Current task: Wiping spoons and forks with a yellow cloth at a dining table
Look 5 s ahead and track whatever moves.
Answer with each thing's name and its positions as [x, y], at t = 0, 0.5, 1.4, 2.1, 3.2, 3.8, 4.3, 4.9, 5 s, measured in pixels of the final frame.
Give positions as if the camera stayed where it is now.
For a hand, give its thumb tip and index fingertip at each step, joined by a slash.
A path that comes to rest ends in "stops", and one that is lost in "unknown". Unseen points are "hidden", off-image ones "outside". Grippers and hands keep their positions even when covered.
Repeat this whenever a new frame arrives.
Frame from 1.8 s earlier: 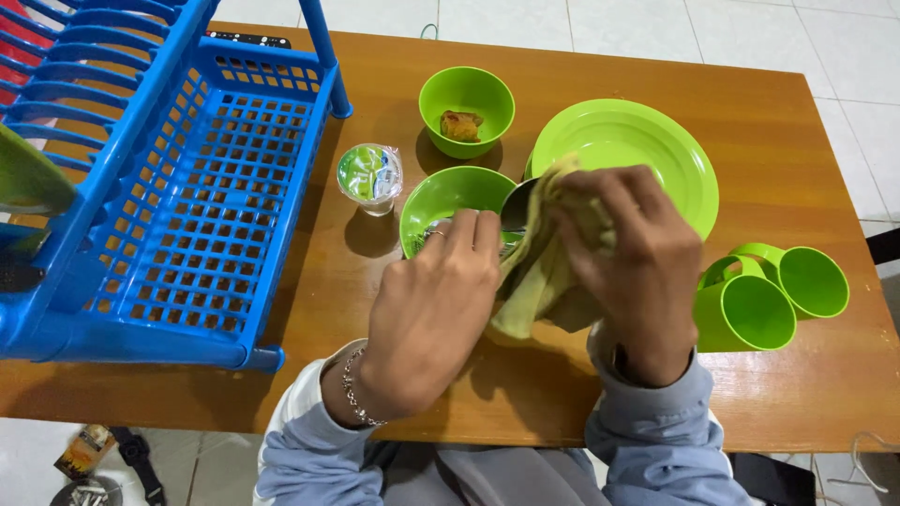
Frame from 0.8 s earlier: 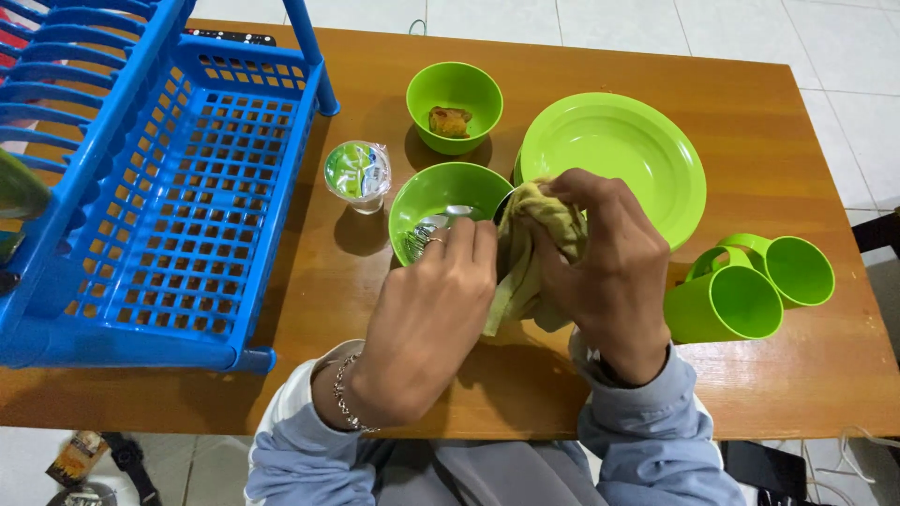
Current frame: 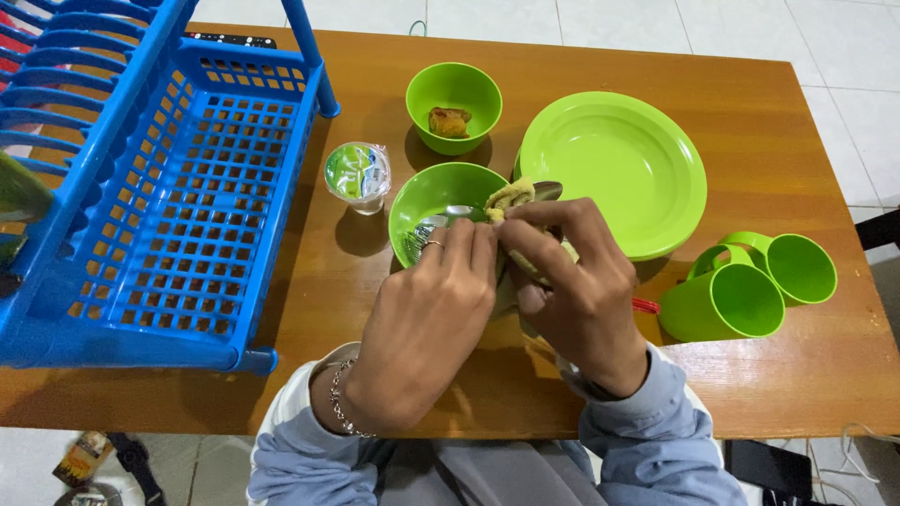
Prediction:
yellow cloth: [520, 232] [516, 225] [543, 242] [555, 234] [544, 235] [579, 217] [544, 213] [582, 248] [577, 250]
metal spoon: [540, 194] [544, 201] hidden [508, 227] [507, 217] [503, 225] [515, 244] [532, 271] [532, 276]
left hand: [470, 251]/[477, 250] [466, 259]/[475, 266] [479, 262]/[489, 265] [467, 250]/[480, 248] [461, 235]/[478, 241] [468, 257]/[483, 226] [485, 253]/[491, 249] [507, 275]/[503, 274] [504, 282]/[501, 276]
right hand: [549, 250]/[510, 225] [519, 234]/[503, 226] [534, 225]/[555, 213] [564, 193]/[566, 181] [559, 200]/[550, 189] [618, 165]/[633, 150] [520, 242]/[525, 245] [573, 233]/[564, 215] [572, 222]/[569, 207]

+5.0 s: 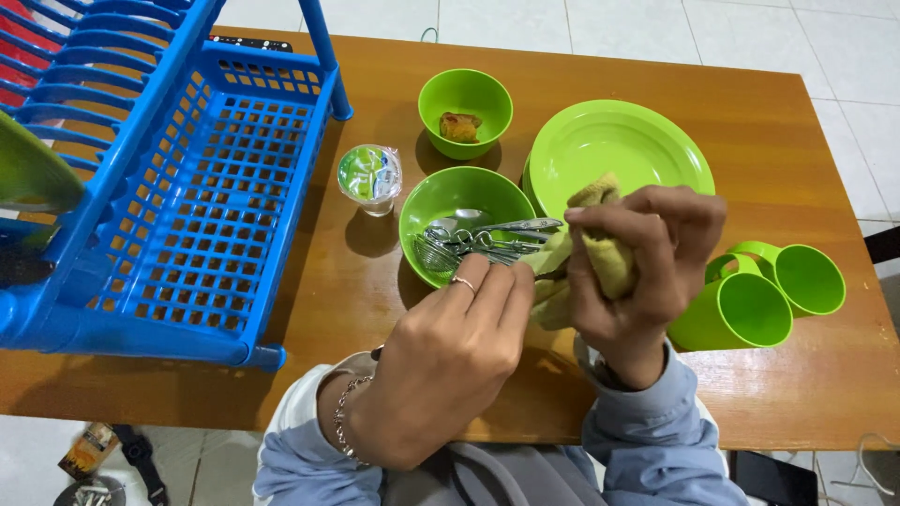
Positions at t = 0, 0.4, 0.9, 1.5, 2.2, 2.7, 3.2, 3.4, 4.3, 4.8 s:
yellow cloth: [588, 253] [610, 277] [599, 263] [591, 255] [606, 249] [556, 299] [550, 281] [550, 282] [547, 290] [546, 277]
metal spoon: [543, 277] [539, 308] [547, 282] [543, 277] [511, 231] [564, 243] [536, 223] [541, 231] [607, 227] [591, 229]
left hand: [515, 282]/[511, 277] [517, 303]/[510, 297] [527, 266]/[524, 268] [526, 277]/[519, 268] [477, 258]/[482, 238] [553, 276]/[538, 266] [527, 253]/[514, 239] [528, 260]/[511, 264] [484, 285]/[467, 283] [480, 296]/[445, 301]
right hand: [583, 225]/[581, 210] [642, 194]/[650, 182] [586, 248]/[591, 250] [631, 184]/[634, 199] [629, 196]/[656, 151] [569, 253]/[566, 203] [602, 266]/[556, 172] [566, 268]/[552, 195] [574, 254]/[585, 210] [605, 232]/[614, 179]

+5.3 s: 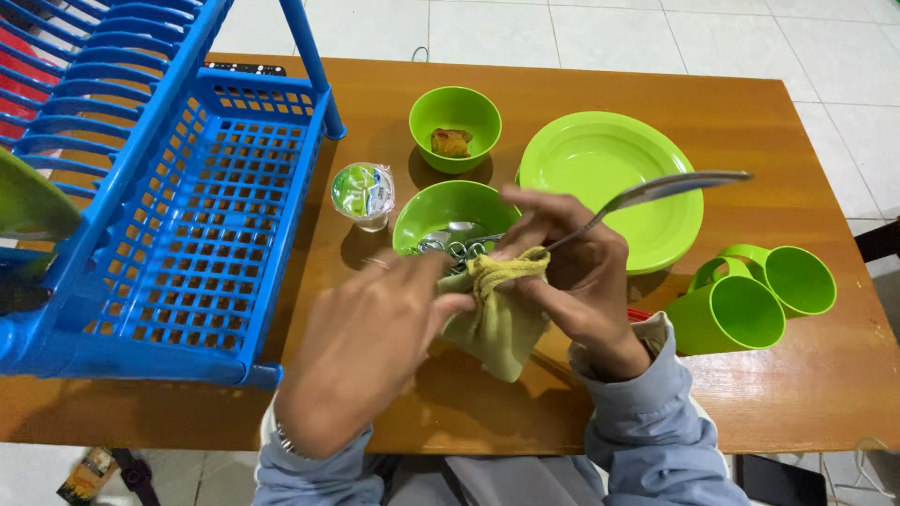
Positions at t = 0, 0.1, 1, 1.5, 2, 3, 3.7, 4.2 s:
yellow cloth: [499, 306] [499, 308] [466, 339] [503, 318] [507, 266] [565, 251] [560, 258] [531, 265]
metal spoon: [577, 232] [569, 229] [439, 211] [422, 205] [537, 237] [491, 231] [535, 231] [510, 240]
left hand: [469, 306]/[440, 274] [473, 298]/[447, 230] [444, 218]/[426, 232] [422, 232]/[409, 241] [492, 292]/[501, 295] [485, 259]/[468, 255] [521, 285]/[509, 273] [501, 285]/[491, 261]
right hand: [498, 271]/[507, 197] [495, 274]/[514, 167] [461, 335]/[435, 244] [512, 278]/[498, 240] [532, 275]/[548, 264] [640, 199]/[635, 181] [556, 231]/[586, 229] [536, 229]/[545, 233]

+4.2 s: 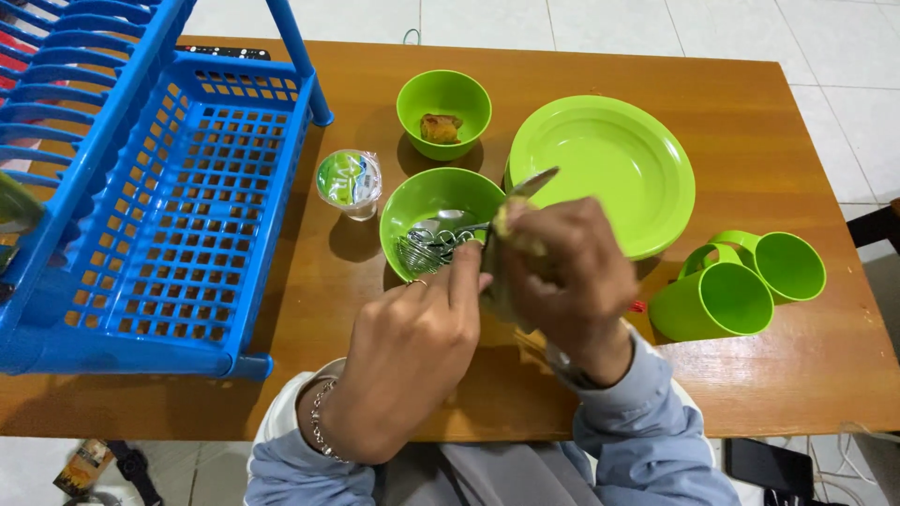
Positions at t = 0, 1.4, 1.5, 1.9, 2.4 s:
yellow cloth: [512, 253] [513, 260] [501, 263] [508, 254] [547, 236]
metal spoon: [492, 228] [478, 236] [479, 231] [479, 237] [459, 235]
left hand: [483, 274]/[473, 250] [477, 279]/[462, 251] [476, 277]/[462, 251] [474, 280]/[459, 253] [457, 280]/[443, 267]
right hand: [518, 216]/[526, 221] [520, 203]/[516, 195] [497, 224]/[496, 218] [522, 198]/[525, 198] [598, 178]/[599, 167]

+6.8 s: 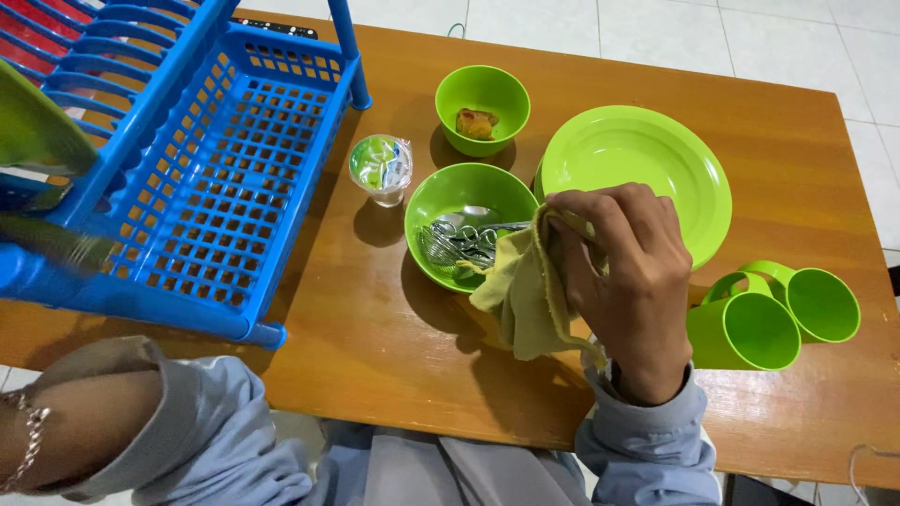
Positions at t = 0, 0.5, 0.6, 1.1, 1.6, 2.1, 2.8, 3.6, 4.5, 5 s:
yellow cloth: [532, 281] [535, 285] [530, 285] [606, 267] [583, 320] [576, 415] [598, 293] [517, 304] [586, 316] [627, 291]
metal spoon: hidden hidden hidden hidden hidden hidden [560, 243] [517, 247] [543, 230] [541, 235]
right hand: [563, 210]/[556, 205] [573, 211]/[561, 206] [581, 212]/[570, 204] [695, 212]/[700, 186] [631, 320]/[614, 304] [565, 401]/[544, 391] [680, 228]/[665, 210] [532, 263]/[501, 230] [567, 263]/[566, 221] [656, 251]/[707, 207]

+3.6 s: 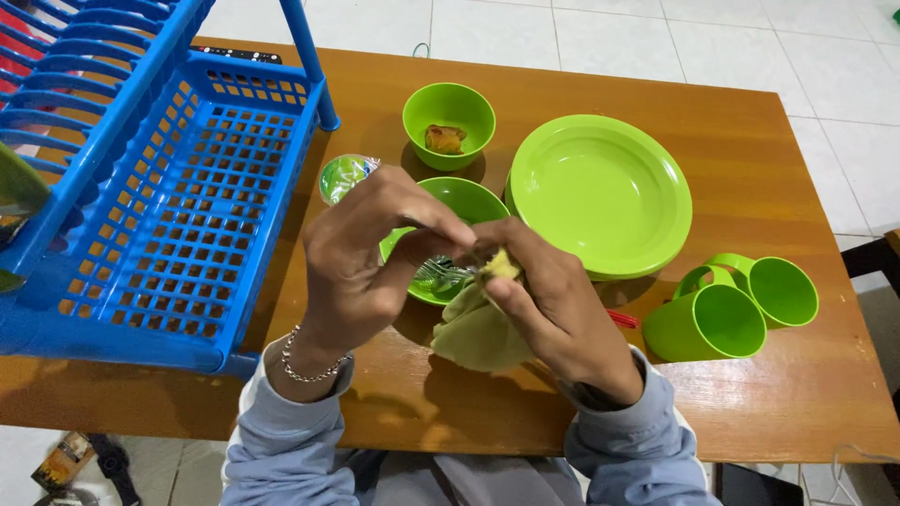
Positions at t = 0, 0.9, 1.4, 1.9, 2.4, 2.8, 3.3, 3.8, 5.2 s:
yellow cloth: [481, 320] [553, 325] [585, 300] [542, 265] [525, 254] [513, 257] [513, 255] [509, 260] [530, 270]
metal spoon: [475, 264] [505, 244] [502, 249] [496, 252] [494, 240] [480, 233] [475, 225] [472, 226] [478, 238]
left hand: [454, 224]/[461, 237] [460, 233]/[465, 244] [483, 285]/[489, 256] [491, 292]/[491, 252] [496, 284]/[489, 244] [489, 274]/[479, 225] [483, 269]/[474, 222] [480, 269]/[472, 218] [482, 305]/[470, 242]
right hand: [491, 279]/[462, 248] [531, 275]/[526, 234] [608, 259]/[652, 213] [583, 249]/[564, 201] [546, 231]/[527, 200] [525, 235]/[511, 188] [520, 242]/[504, 185] [525, 245]/[499, 187] [573, 248]/[546, 185]

